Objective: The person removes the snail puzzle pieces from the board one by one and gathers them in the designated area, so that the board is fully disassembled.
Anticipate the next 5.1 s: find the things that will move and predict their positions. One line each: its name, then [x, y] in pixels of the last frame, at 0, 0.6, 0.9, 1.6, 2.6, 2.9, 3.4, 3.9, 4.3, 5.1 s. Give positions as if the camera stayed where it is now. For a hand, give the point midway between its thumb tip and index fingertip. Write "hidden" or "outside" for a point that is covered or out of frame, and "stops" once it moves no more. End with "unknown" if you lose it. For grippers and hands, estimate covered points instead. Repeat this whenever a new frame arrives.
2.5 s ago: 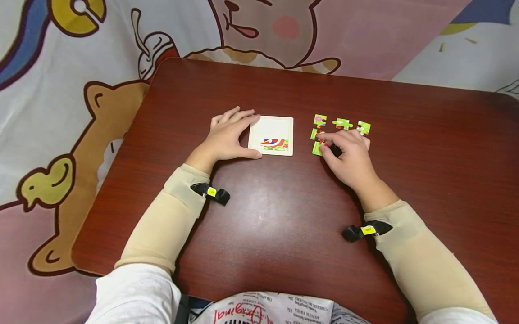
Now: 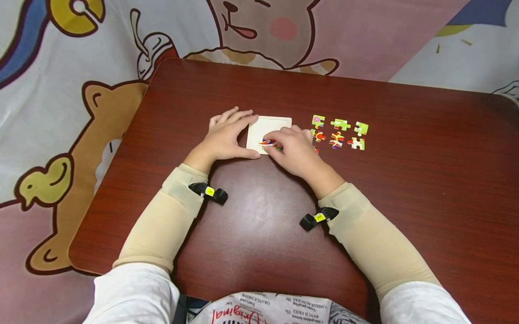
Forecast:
red and blue striped puzzle piece: [267, 144] [267, 144] [267, 144] [270, 143] [267, 144] [267, 144] [272, 143] [307, 141] [333, 146] [336, 156]
right hand: [270, 144] [271, 145] [271, 145] [272, 144] [272, 144] [271, 145] [276, 141] [315, 139] [342, 142] [346, 152]

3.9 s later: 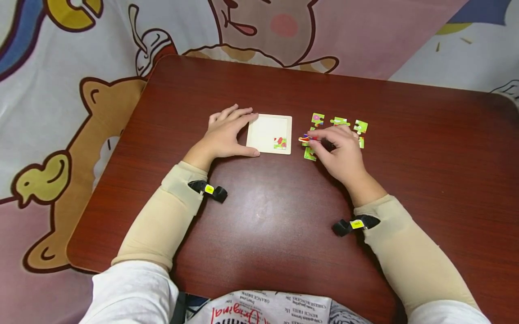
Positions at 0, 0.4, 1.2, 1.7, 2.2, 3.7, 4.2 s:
red and blue striped puzzle piece: [307, 140] [333, 144] [336, 155] [335, 159] hidden [339, 160] [339, 160]
green and red corner puzzle piece: [280, 143] [280, 143] [280, 143] [280, 143] [280, 143] [286, 143] [311, 142]
right hand: [315, 137] [342, 140] [346, 151] [345, 147] [312, 143] [294, 138] [321, 137]

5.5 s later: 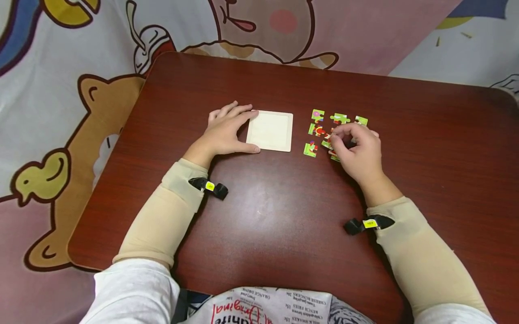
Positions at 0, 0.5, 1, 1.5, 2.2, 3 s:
red and blue striped puzzle piece: [334, 156] [337, 155] [339, 155] [341, 154] stops
right hand: [340, 135] [335, 141] [340, 140] [344, 152] [336, 147] [335, 150]

